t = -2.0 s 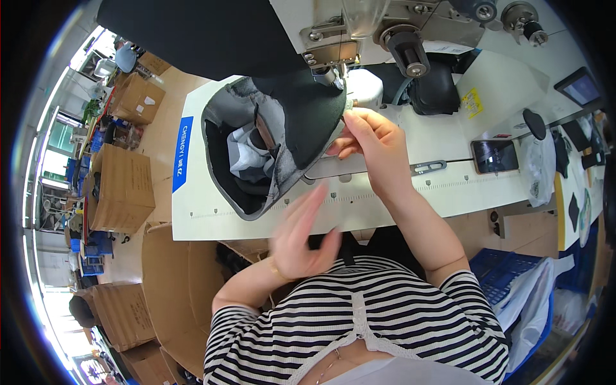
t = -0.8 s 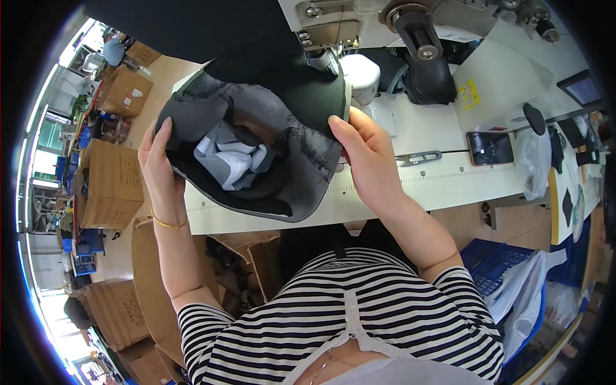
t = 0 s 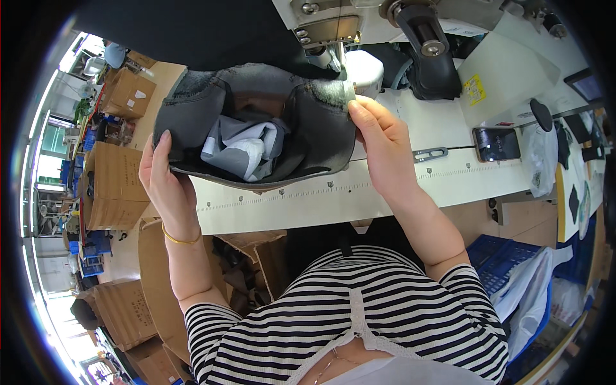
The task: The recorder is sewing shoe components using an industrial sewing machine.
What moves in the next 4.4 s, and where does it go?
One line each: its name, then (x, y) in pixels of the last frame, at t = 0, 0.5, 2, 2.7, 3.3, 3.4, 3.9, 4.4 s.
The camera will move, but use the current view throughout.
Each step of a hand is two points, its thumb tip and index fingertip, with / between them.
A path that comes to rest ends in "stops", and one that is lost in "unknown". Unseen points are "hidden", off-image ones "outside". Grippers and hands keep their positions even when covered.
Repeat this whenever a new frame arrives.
brown shoe upper with black and grey lining: hidden hidden hidden (257, 300) (257, 300) (258, 299) (261, 291) (240, 284)
brown shoe upper with black and grey lining: hidden hidden (236, 321) (283, 311) (294, 311) (295, 312) (297, 311) (276, 317)
left hand: (162, 138)/(171, 119) (167, 126)/(175, 110) (190, 263)/(177, 265) (289, 315)/(285, 319) (279, 306)/(269, 306) (280, 305)/(271, 305) (287, 300)/(287, 299) (272, 303)/(274, 299)
right hand: (352, 109)/(335, 101) (352, 115)/(338, 105) (305, 250)/(292, 239) (220, 234)/(207, 227) (201, 222)/(183, 213) (203, 220)/(184, 211) (205, 222)/(183, 216) (205, 228)/(179, 227)

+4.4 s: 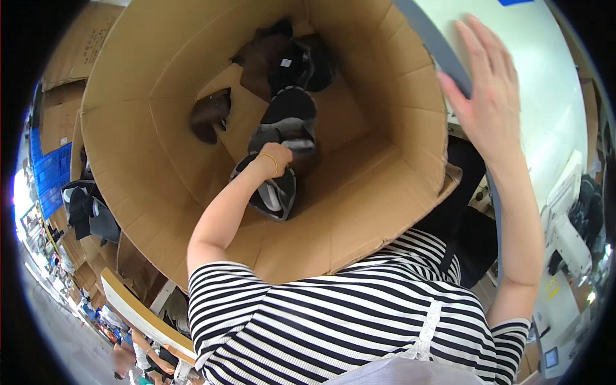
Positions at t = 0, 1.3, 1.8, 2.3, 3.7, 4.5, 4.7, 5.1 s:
brown shoe upper with black and grey lining: (287, 123) (547, 306) (549, 307) (558, 312) (557, 256) (571, 256) (580, 240) (590, 265)
left hand: (277, 166)/(282, 164) outside (544, 75)/(555, 36) unknown
right hand: (453, 76)/(457, 24) (527, 318)/(528, 315) (526, 315)/(527, 312) (531, 316)/(535, 311) (548, 258)/(542, 249) (498, 277)/(536, 252) (544, 268)/(554, 262) (560, 283)/(560, 273)

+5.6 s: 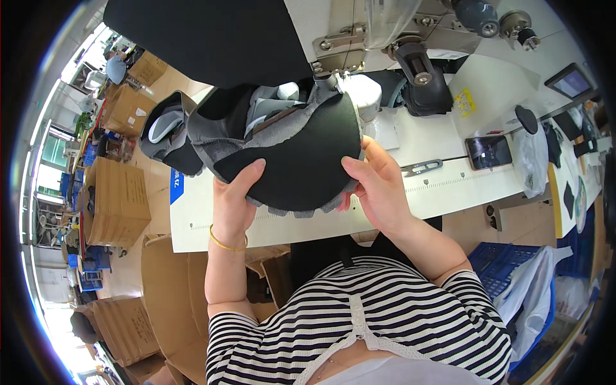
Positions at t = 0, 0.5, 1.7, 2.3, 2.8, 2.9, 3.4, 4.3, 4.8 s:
brown shoe upper with black and grey lining: (279, 140) (276, 138) (276, 131) (270, 122) (265, 119) (264, 119) (263, 128) (272, 148) (269, 156)
left hand: (259, 164)/(259, 148) (255, 159)/(255, 145) (257, 164)/(260, 141) (269, 147)/(272, 127) (284, 142)/(277, 123) (288, 140)/(282, 125) (310, 136)/(313, 125) (189, 153)/(174, 136) (192, 124)/(197, 116)
right hand: (352, 156)/(341, 147) (345, 161)/(339, 129) (340, 155)/(325, 157) (347, 127)/(330, 146) (358, 122)/(331, 139) (356, 121)/(332, 139) (348, 122)/(331, 139) (332, 143)/(316, 148) (339, 144)/(319, 146)

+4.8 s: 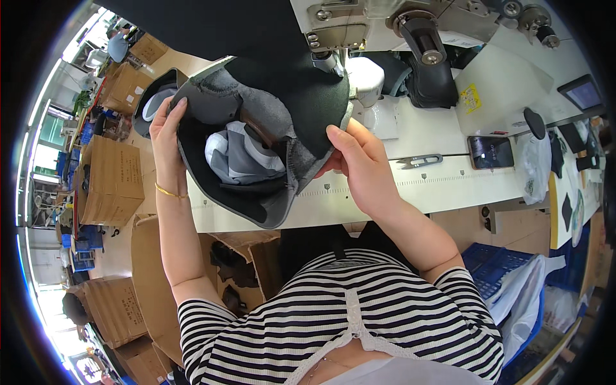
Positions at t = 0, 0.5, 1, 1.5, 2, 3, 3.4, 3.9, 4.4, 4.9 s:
brown shoe upper with black and grey lining: (260, 137) (259, 136) (258, 128) (258, 119) (256, 120) hidden hidden hidden hidden hidden
brown shoe upper with black and grey lining: (157, 99) (157, 99) (157, 99) (157, 99) (157, 99) (169, 112) (219, 106) (243, 123) (251, 134) (264, 119)
left hand: (183, 101)/(189, 93) (175, 124)/(180, 113) (172, 128)/(175, 118) (178, 116)/(178, 104) (174, 102)/(178, 95) (191, 98)/(183, 103) (180, 135)/(166, 141) (211, 144)/(226, 141) (262, 182)/(263, 158) (262, 153)/(262, 124)
right hand: (334, 128)/(312, 129) (335, 137)/(319, 124) (349, 112)/(337, 131) (340, 120)/(328, 129) (337, 126)/(322, 128) (319, 196)/(309, 194) (214, 145)/(230, 132) (284, 117)/(279, 127) (330, 158)/(321, 156) (344, 132)/(332, 137)

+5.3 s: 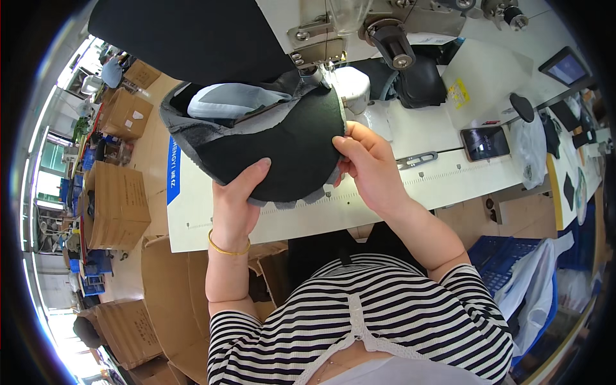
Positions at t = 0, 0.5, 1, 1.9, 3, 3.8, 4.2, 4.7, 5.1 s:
brown shoe upper with black and grey lining: (260, 133) (260, 133) (262, 134) (257, 117) (249, 125) (269, 145) (261, 154) (259, 156) (264, 156)
left hand: (264, 165)/(261, 138) (263, 165)/(259, 138) (261, 168)/(255, 131) (279, 138)/(269, 112) (299, 111)/(298, 106) (199, 192)/(180, 160) (200, 117)/(210, 107) (189, 122)/(199, 114) (181, 147)/(189, 134)
right hand: (340, 138)/(330, 146) (339, 137)/(330, 146) (336, 147)/(321, 148) (336, 117)/(324, 124) (337, 109)/(326, 122) (327, 127)/(317, 136) (318, 136)/(306, 135) (323, 127)/(307, 124) (335, 128)/(320, 119)

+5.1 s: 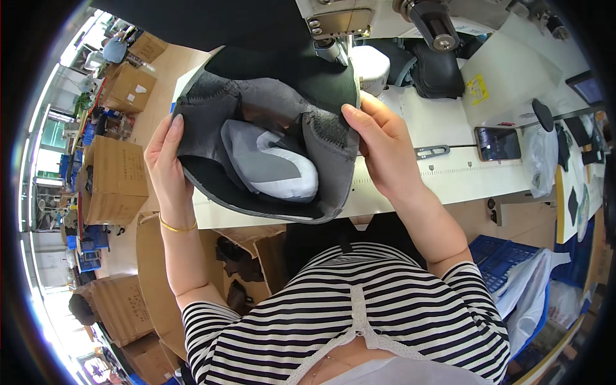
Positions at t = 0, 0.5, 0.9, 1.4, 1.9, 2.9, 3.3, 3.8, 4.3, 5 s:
brown shoe upper with black and grey lining: (268, 135) (272, 118) (273, 114) (272, 115) (185, 85) hidden hidden hidden hidden hidden
large open cardboard box: (210, 282) (210, 282) (210, 282) (210, 282) (210, 282) (228, 304) (224, 297) (197, 278) (183, 274) (192, 289)
left hand: (178, 121)/(188, 108) (180, 112)/(187, 99) (182, 111)/(188, 98) (185, 106)/(191, 96) (158, 11)/(157, 10) (323, 313)/(306, 303) (287, 286)/(281, 278) (216, 222)/(208, 216) (200, 302)/(201, 309) (224, 256)/(218, 250)
right hand: (348, 109)/(331, 99) (363, 91)/(342, 97) (362, 99)/(342, 92) (360, 105)/(345, 102) (323, 179)/(309, 180) (282, 256)/(283, 252) (256, 252)/(256, 243) (267, 257)/(262, 256) (291, 246)/(289, 248) (296, 246)/(293, 247)

